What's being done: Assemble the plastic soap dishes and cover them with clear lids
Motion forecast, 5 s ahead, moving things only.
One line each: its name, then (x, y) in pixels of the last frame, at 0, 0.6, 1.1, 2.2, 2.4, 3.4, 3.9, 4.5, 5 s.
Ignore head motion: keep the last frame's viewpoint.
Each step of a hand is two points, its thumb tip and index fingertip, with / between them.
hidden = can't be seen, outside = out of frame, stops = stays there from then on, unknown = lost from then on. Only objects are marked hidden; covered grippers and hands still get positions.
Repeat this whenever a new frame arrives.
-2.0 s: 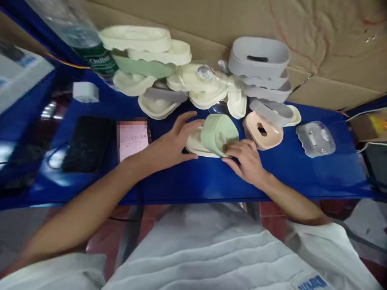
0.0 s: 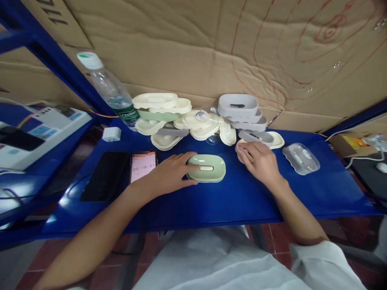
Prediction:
green soap dish body: (206, 168) (205, 165) (200, 159) (202, 159) (203, 161) (202, 160) (202, 161) (355, 141) (320, 157)
clear plastic lid: (213, 139) (213, 139) (199, 138) (202, 155) (203, 156) (202, 155) (201, 156) (370, 137) (321, 154)
cream soap dish base: (227, 133) (227, 150) (227, 169) (221, 192) (225, 185) (229, 182) stops
gray soap dish body: (238, 106) (238, 106) (233, 119) (235, 146) stops
gray soap dish body: (243, 118) (243, 118) (249, 116) (248, 147) stops
left hand: (195, 181)/(201, 169) (197, 178)/(199, 164) (196, 171)/(191, 139) (194, 170)/(199, 154) (192, 172)/(200, 157) (199, 171)/(202, 154) (198, 173)/(200, 152) (206, 194)/(216, 171) (208, 198)/(219, 183)
right hand: (240, 152)/(238, 146) (216, 129)/(211, 113) (206, 149)/(200, 138) (214, 194)/(208, 188) (220, 185)/(213, 183) (213, 168)/(209, 150) (209, 174)/(205, 153) (338, 166)/(386, 150) (312, 160)/(323, 155)

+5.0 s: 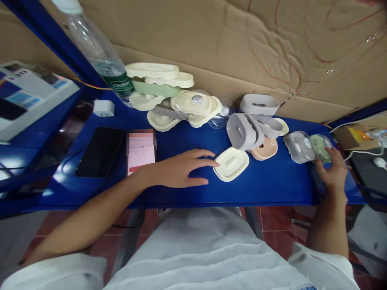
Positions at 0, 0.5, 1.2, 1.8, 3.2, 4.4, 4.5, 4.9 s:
cream soap dish base: (231, 164) (207, 156) (204, 150) (204, 162) (198, 157) hidden hidden hidden
gray soap dish body: (238, 130) (237, 132) (235, 139) (208, 155) (197, 157) (201, 155) stops
clear plastic lid: (195, 101) (195, 101) (195, 101) (195, 101) (195, 101) (203, 144) (203, 146) (203, 147)
left hand: (207, 181)/(219, 167) (201, 169)/(199, 155) (190, 159)/(198, 147) (192, 163)/(202, 150) (185, 135)/(192, 115) (198, 137)/(197, 128) stops
right hand: (312, 151)/(324, 147) (226, 153)/(223, 137) (252, 138)/(250, 126) (216, 168)/(212, 151) (210, 174)/(201, 162) (214, 166)/(211, 147) (214, 166)/(207, 148) (212, 169)/(208, 147)

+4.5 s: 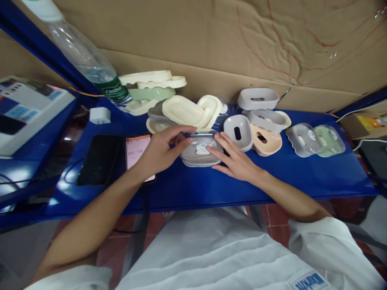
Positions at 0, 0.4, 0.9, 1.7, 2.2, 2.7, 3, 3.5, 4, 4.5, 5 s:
gray soap dish body: (201, 155) (201, 154) (202, 156) (202, 158) (201, 156) (204, 160) (257, 153) (310, 118) (303, 114) (292, 113) (292, 113)
clear plastic lid: (201, 147) (201, 148) (204, 150) (204, 152) (203, 151) (205, 155) (261, 147) (312, 113) (306, 112) (294, 110) (294, 110)
gray soap dish body: (238, 133) (238, 133) (238, 133) (238, 133) (238, 133) (238, 133) (238, 133) (238, 133) (238, 133) (238, 133) (210, 154)
left hand: (194, 139)/(195, 130) (193, 137)/(195, 130) (203, 170)/(202, 135) (199, 172)/(205, 138) (200, 170)/(204, 138) (199, 176)/(208, 140) (203, 179)/(209, 138) (203, 166)/(206, 156) (202, 168)/(206, 160) (201, 165)/(206, 158) (197, 162)/(203, 154)
right hand: (213, 166)/(205, 148) (212, 169)/(206, 148) (212, 170)/(205, 146) (213, 170)/(202, 156) (212, 168)/(203, 150) (212, 175)/(204, 153) (261, 173)/(273, 145) (311, 123)/(318, 109) (308, 121)/(311, 110) (270, 126)/(266, 119) (231, 155)/(224, 149)

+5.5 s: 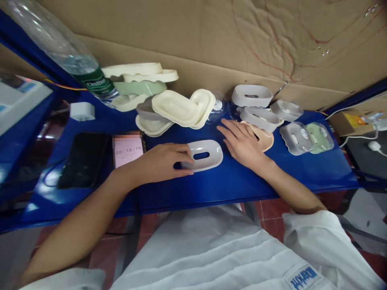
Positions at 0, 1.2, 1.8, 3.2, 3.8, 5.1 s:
gray soap dish body: (201, 155) (196, 140) (201, 149) (200, 154) stops
cream soap dish base: (202, 107) (230, 137) (201, 178) (200, 154) (198, 155) hidden
clear plastic lid: hidden (216, 116) (216, 116) (216, 116) (214, 128) (198, 150)
left hand: (193, 170)/(194, 168) (186, 143)/(186, 140) (195, 163)/(194, 160) (192, 171)/(189, 163) (188, 172)/(186, 163) (193, 168)/(197, 134)
right hand: (230, 139)/(216, 127) (228, 146)/(225, 136) (212, 173)/(205, 151) (211, 139)/(209, 118) (214, 138)/(215, 127) (207, 167)/(193, 158)

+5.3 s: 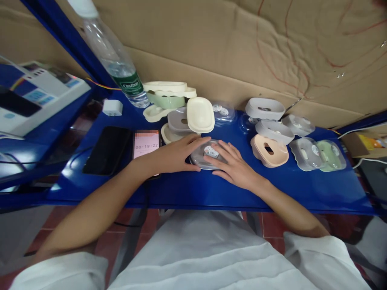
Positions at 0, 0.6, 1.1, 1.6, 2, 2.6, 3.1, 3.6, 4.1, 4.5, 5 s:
gray soap dish body: (209, 159) (284, 191) (313, 180) stops
clear plastic lid: (210, 152) (286, 186) (316, 177) stops
gray soap dish body: (179, 120) (178, 116) (183, 117) (207, 137) (214, 157) (216, 146) (221, 140) (218, 146) (217, 152) (216, 155) (213, 151)
cream soap dish base: (200, 115) (200, 115) (200, 114) (211, 117) (218, 132) (216, 156) (219, 152) (219, 147) (217, 152) (215, 155) (212, 151)
cream soap dish base: (174, 135) (174, 135) (174, 135) (174, 135) (174, 135) (174, 135) (174, 135) (185, 131) (190, 129) stops
left hand: (200, 167)/(209, 138) (195, 144)/(198, 137) (184, 134)/(188, 127) (197, 142)/(200, 140) (202, 163)/(204, 164) (205, 157)/(205, 156) (204, 155)/(214, 145) (186, 141)/(186, 135) (199, 149)/(207, 137) (199, 164)/(203, 155) (200, 161)/(203, 138)
right hand: (214, 171)/(204, 158) (279, 203)/(289, 189) (273, 178)/(280, 161) (221, 158)/(221, 136) (227, 148)/(220, 137) (226, 162)/(224, 141) (226, 157)/(226, 142) (221, 165)/(217, 154) (243, 146)/(233, 137) (220, 123)/(218, 105) (228, 135)/(227, 115)

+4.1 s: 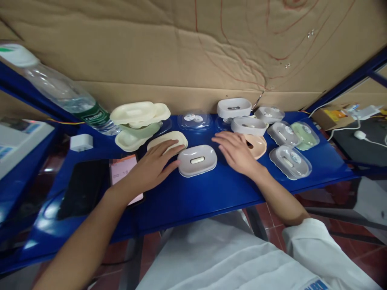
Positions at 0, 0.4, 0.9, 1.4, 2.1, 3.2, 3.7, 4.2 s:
gray soap dish body: (197, 160) (194, 164) (187, 162) (185, 162) (192, 172) (273, 161) (269, 161) (269, 161)
clear plastic lid: (194, 120) (192, 120) (193, 128) (188, 158) (195, 166) (274, 157) stops
peach soap dish body: (253, 145) (253, 145) (253, 145) (253, 145) (253, 145) (253, 145) (216, 148) (196, 164)
left hand: (179, 162)/(185, 147) (183, 176)/(186, 166) (184, 172)/(182, 150) (185, 175)/(183, 148) (185, 177)/(187, 151) (176, 163)/(181, 156) (176, 161)/(184, 150) (181, 166)/(190, 161)
right hand: (220, 148)/(210, 141) (197, 131)/(190, 114) (204, 141)/(198, 122) (198, 173)/(189, 157) (207, 182)/(198, 167) (269, 167)/(280, 150) (215, 164)/(207, 163) (223, 158)/(215, 151)

